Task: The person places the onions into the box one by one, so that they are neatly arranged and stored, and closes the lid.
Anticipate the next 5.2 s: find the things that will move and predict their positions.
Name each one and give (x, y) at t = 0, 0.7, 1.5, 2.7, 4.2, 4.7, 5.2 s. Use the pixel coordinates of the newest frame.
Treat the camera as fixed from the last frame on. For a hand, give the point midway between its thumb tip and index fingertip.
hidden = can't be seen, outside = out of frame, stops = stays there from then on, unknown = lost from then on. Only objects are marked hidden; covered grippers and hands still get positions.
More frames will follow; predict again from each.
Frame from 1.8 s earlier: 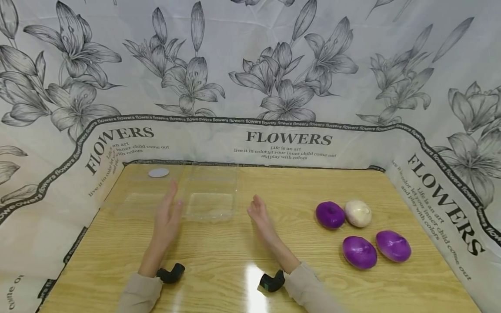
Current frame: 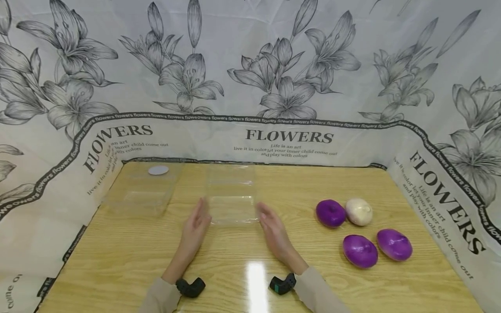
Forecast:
clear plastic clamshell box: (232, 203) (245, 207) stops
dark purple onion: (330, 213) (330, 213) (330, 213) (319, 206) (302, 178) (262, 177) (239, 194)
left hand: (214, 206) (227, 212) (230, 213) stops
right hand: (269, 209) (283, 208) (304, 197) (324, 202) (307, 174) (267, 175) (244, 192)

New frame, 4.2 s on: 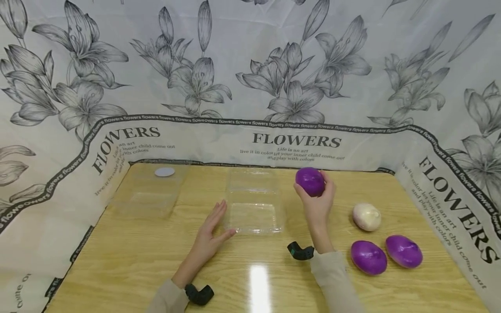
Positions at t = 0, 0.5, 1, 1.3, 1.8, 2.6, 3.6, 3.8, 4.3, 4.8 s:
dark purple onion: (310, 182) (271, 181) (246, 197) (244, 203) (243, 211) (246, 213) stops
right hand: (315, 177) (275, 179) (251, 195) (250, 202) (248, 209) (252, 207) (374, 221) (379, 231) (371, 251) (369, 250)

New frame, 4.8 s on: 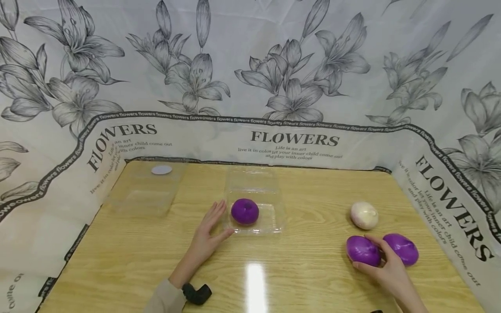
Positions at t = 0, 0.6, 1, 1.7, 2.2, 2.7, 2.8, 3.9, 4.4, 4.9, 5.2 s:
purple onion: (363, 251) (348, 227) (331, 206) (299, 188) (275, 198) (270, 205) (270, 206) (268, 212) stops
right hand: (366, 249) (351, 224) (337, 203) (306, 187) (281, 197) (275, 205) (274, 206) (276, 199) (292, 192) (287, 194) (287, 193)

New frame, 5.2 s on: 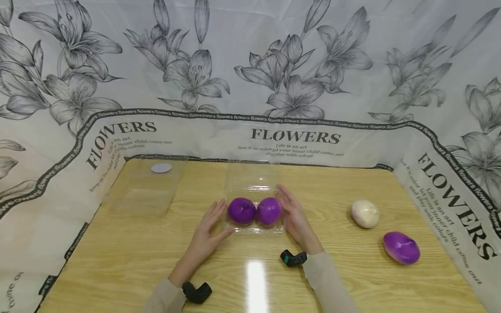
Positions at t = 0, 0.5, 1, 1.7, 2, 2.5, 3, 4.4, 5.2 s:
right hand: (287, 192) (289, 191) (289, 191) (288, 197) (290, 199) (293, 208) (291, 214) (289, 220) (291, 210)

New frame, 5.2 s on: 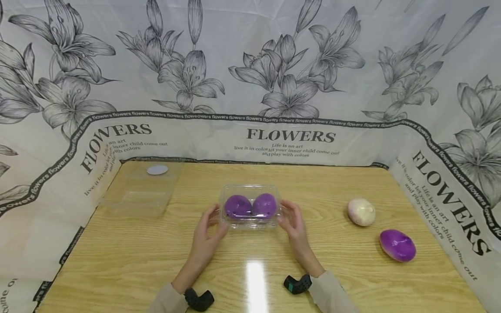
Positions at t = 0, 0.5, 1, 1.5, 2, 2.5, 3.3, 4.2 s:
clear plastic clamshell box: (250, 208) (250, 199) (251, 179) (250, 172) stops
dark purple onion: (238, 208) (237, 198) (239, 178) (239, 170) stops
purple onion: (265, 206) (263, 197) (263, 177) (261, 169) stops
left hand: (230, 214) (232, 202) (234, 180) (234, 171) (232, 176) (201, 210) (99, 203) (116, 203)
right hand: (288, 210) (279, 202) (278, 179) (276, 170) (289, 178) (265, 202) (186, 213) (173, 217)

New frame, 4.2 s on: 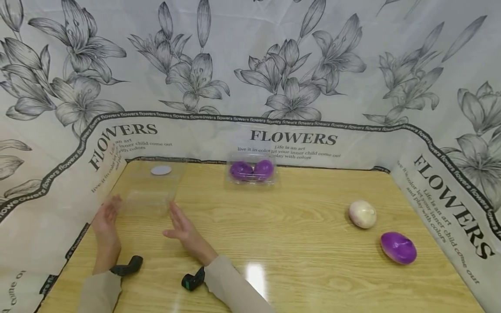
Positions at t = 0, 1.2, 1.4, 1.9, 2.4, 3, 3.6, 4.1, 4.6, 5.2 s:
clear plastic clamshell box with white oval label: (150, 191) (180, 220) (193, 227) (226, 238) (255, 237) stops
left hand: (122, 200) (152, 236) (167, 244) (204, 261) (233, 254) (238, 247) stops
right hand: (177, 215) (223, 234) (238, 240) (270, 253) (295, 249) (297, 245) (366, 194) (373, 203) (368, 206) (368, 206)

